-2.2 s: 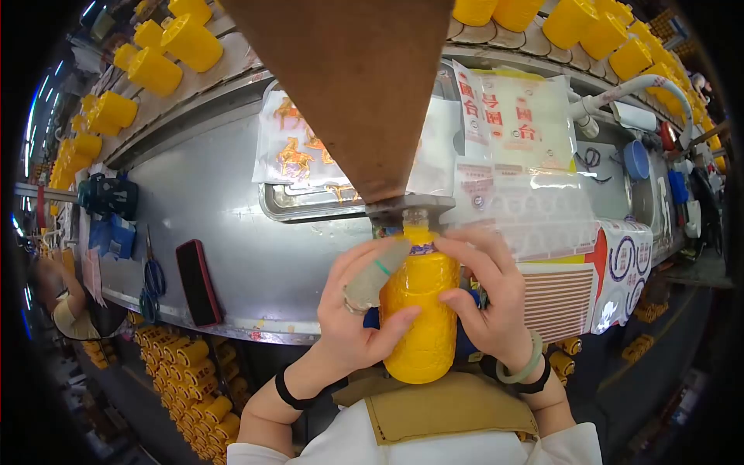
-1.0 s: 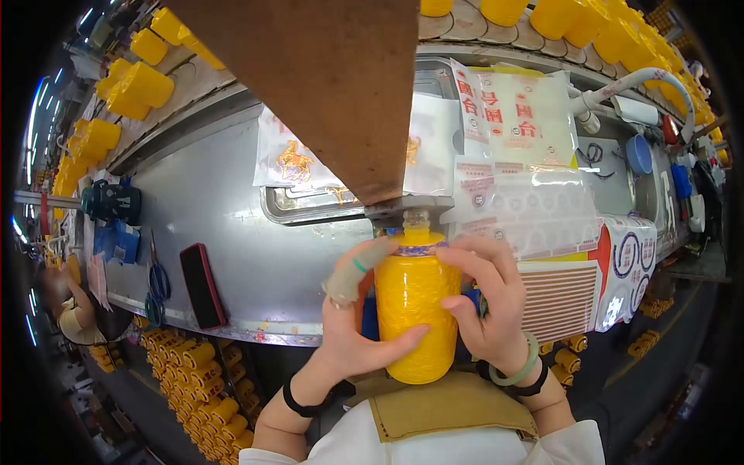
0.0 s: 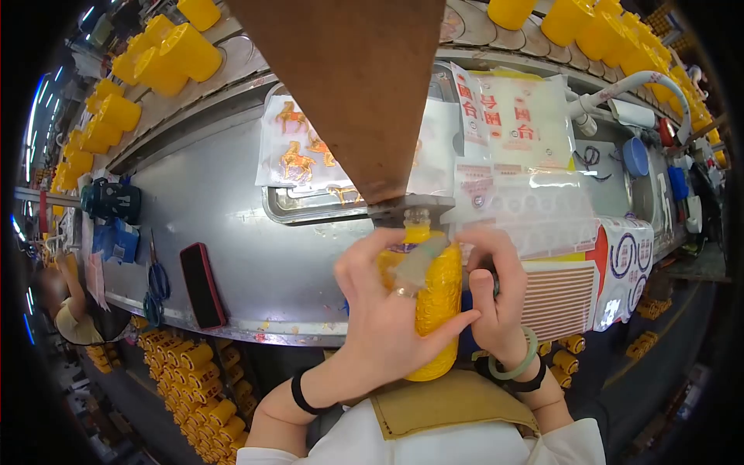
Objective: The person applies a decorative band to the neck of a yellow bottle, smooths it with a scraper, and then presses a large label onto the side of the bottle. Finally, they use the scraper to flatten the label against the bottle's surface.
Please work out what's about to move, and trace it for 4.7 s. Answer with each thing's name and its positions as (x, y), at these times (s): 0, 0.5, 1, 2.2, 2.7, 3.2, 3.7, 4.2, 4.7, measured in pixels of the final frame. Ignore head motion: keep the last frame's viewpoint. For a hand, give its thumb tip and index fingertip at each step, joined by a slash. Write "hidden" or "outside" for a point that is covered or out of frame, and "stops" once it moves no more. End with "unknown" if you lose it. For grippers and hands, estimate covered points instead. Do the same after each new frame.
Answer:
yellow embossed bottle: (432, 306) (419, 304) (431, 303) (426, 304) (422, 305) (427, 304) (417, 306) stops
purple patterned decorative band: (423, 246) (421, 246) hidden (400, 245) (422, 246) (419, 246) (417, 246) (416, 245) (424, 246)
dark green flat scraper: (494, 285) (496, 278) (497, 272) hidden hidden (497, 282) (459, 367) stops
left hand: (453, 310)/(433, 246) (416, 308)/(390, 243) (451, 298)/(440, 239) (446, 294)/(432, 243) (436, 301)/(403, 254) (450, 297)/(429, 239) (359, 268)/(400, 233) (372, 246)/(379, 219) (401, 245)/(401, 230)
right hand: (464, 272)/(461, 241) (448, 280)/(446, 242) (482, 274)/(477, 241) (461, 273)/(457, 233) (451, 277)/(443, 242) (479, 288)/(479, 242) (446, 359)/(448, 303) (439, 348)/(463, 286) (457, 351)/(456, 298)

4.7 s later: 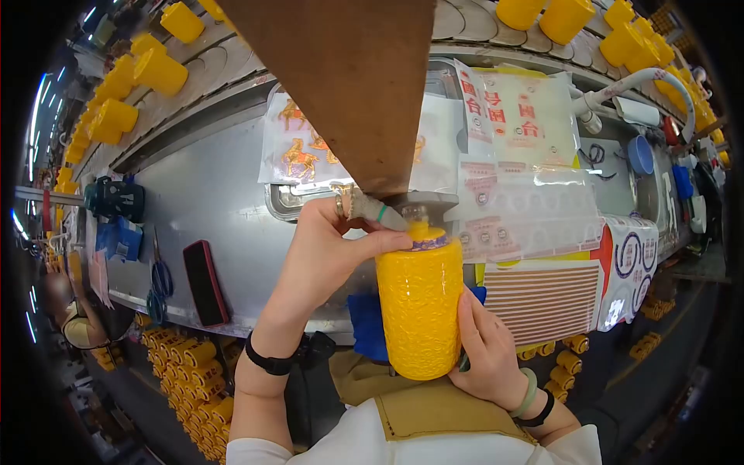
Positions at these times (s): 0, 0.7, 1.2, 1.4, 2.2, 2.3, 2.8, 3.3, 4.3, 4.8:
dark green flat scraper: (464, 362) (464, 358) (495, 333) (495, 299) hidden hidden hidden hidden (475, 216) (473, 216)
left hand: (403, 242)/(403, 227) (409, 243)/(407, 222) (420, 312)/(394, 233) (437, 321)/(400, 247) (428, 311)/(410, 252) (430, 305)/(415, 250) (341, 259)/(392, 232) (351, 250)/(385, 219) (407, 245)/(403, 232) (407, 241)/(407, 228)
right hand: (460, 350)/(459, 297) (456, 350)/(458, 296) (442, 381)/(475, 276) (443, 330)/(462, 246) (434, 288)/(434, 246) (435, 288)/(435, 245) (431, 380)/(467, 282) (454, 350)/(460, 293) (423, 237)/(434, 241) (423, 241)/(440, 242)

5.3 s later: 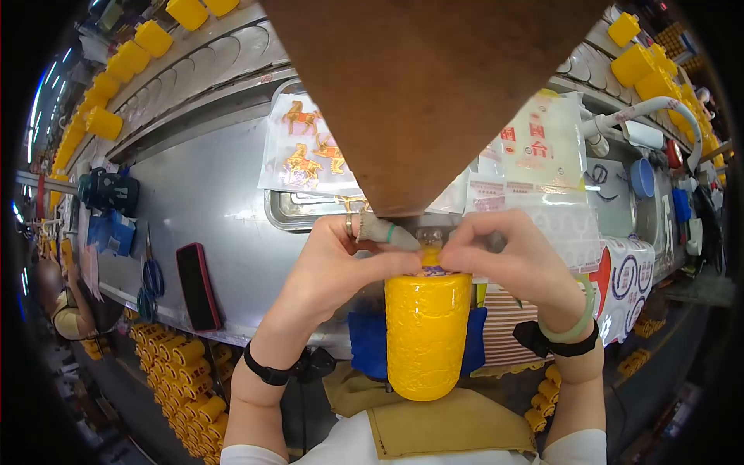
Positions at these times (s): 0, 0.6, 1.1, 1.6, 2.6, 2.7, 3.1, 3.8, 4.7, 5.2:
dark green flat scraper: (493, 243) (503, 264) (495, 294) (502, 309) hidden hidden hidden (495, 327) hidden hidden
left hand: (414, 269)/(414, 252) (422, 261)/(419, 246) (425, 271)/(424, 249) (373, 266)/(413, 259) (418, 328)/(397, 273) (423, 330)/(402, 274) (421, 326)/(400, 276) (399, 312)/(393, 257) (331, 277)/(398, 249) (340, 283)/(397, 250)
right hand: (446, 261)/(448, 263) (453, 252)/(444, 257) (458, 246)/(447, 250) (510, 266)/(481, 261) (439, 384)/(445, 355) (434, 405)/(450, 356) (426, 328)/(437, 270) (491, 345)/(482, 285) (439, 370)/(465, 309) (451, 381)/(458, 328)

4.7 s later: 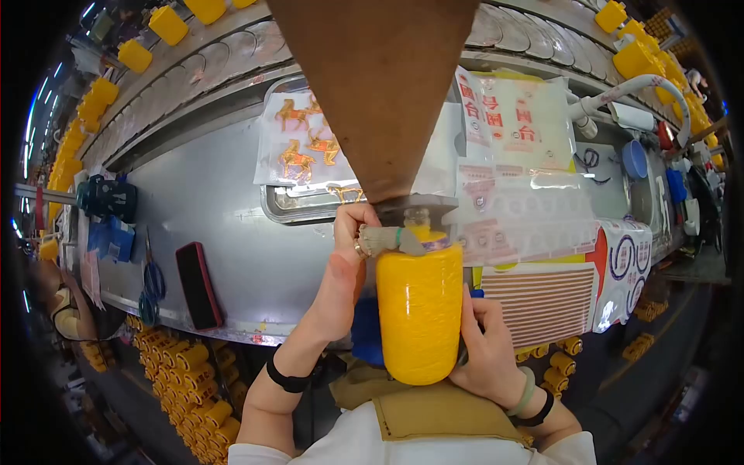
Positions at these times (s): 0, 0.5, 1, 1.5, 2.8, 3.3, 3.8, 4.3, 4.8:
purple patterned decorative band: (434, 245) (436, 246) (424, 247) (418, 248) (433, 245) (432, 246) (428, 248) stops
left hand: (324, 253)/(390, 230) (333, 258)/(389, 232) (390, 283)/(402, 238) (389, 277)/(377, 244) (421, 293)/(411, 245) unknown
right hand: (440, 353)/(460, 289) (452, 364)/(455, 307) (447, 355)/(470, 290) (452, 365)/(452, 310) (445, 305)/(458, 235) (438, 296)/(451, 244) (432, 293)/(446, 245) (432, 292)/(441, 245) (447, 286)/(460, 233)

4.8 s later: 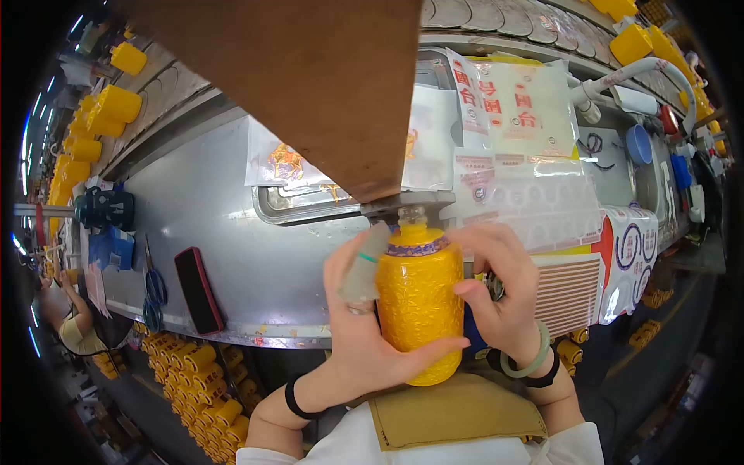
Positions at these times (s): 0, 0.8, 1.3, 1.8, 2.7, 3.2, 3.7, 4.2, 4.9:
purple patterned decorative band: (416, 249) (416, 250) (412, 251) (423, 249) (430, 249) (441, 246) hidden hidden hidden
dark green flat scraper: (495, 287) hidden hidden (496, 285) hidden hidden hidden (458, 393) (456, 394)
left hand: (444, 327)/(388, 237) (440, 319)/(392, 249) (439, 319)/(385, 246) (432, 317)/(396, 250) (427, 324)/(403, 248) (351, 300)/(402, 247) (366, 279)/(407, 239) (372, 272)/(399, 238) (387, 281)/(405, 232)
right hand: (444, 289)/(456, 233) (430, 296)/(437, 247) (426, 294)/(426, 241) (443, 289)/(452, 233) (444, 285)/(450, 245) (450, 382)/(475, 282) (450, 344)/(450, 297) (462, 366)/(457, 317) (453, 366)/(447, 321)

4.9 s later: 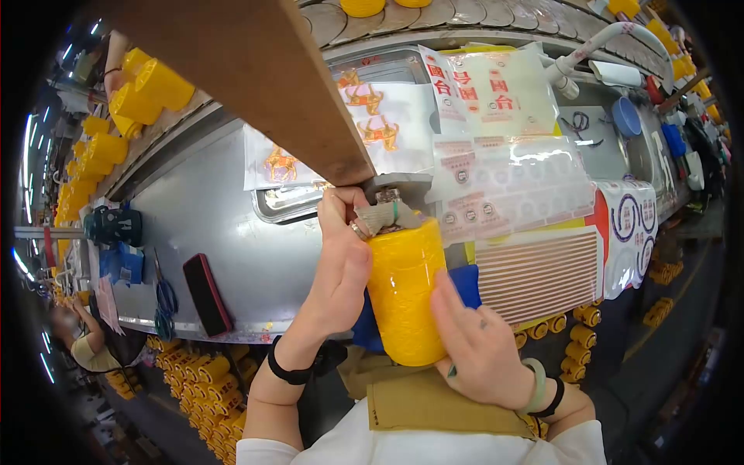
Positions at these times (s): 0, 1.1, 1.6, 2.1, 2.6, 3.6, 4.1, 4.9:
purple patterned decorative band: hidden (396, 224) (397, 225) (385, 227) (387, 227) (404, 225) (413, 224) (417, 224)
dark green flat scraper: (452, 370) hidden (422, 191) (425, 201) (427, 199) (458, 173) (475, 291) (466, 309)
left hand: (362, 246)/(386, 212) (445, 302)/(378, 225) (432, 298)/(369, 228) (424, 305)/(365, 222) (430, 298)/(351, 222) (427, 300)/(375, 231) (426, 293)/(385, 227) (423, 287)/(388, 224)
right hand: (448, 343)/(434, 293) (484, 199)/(457, 189) (438, 197)/(414, 174) (441, 208)/(418, 187) (444, 204)/(423, 188) (471, 180)/(446, 146) (430, 335)/(456, 245) (421, 352)/(452, 250)

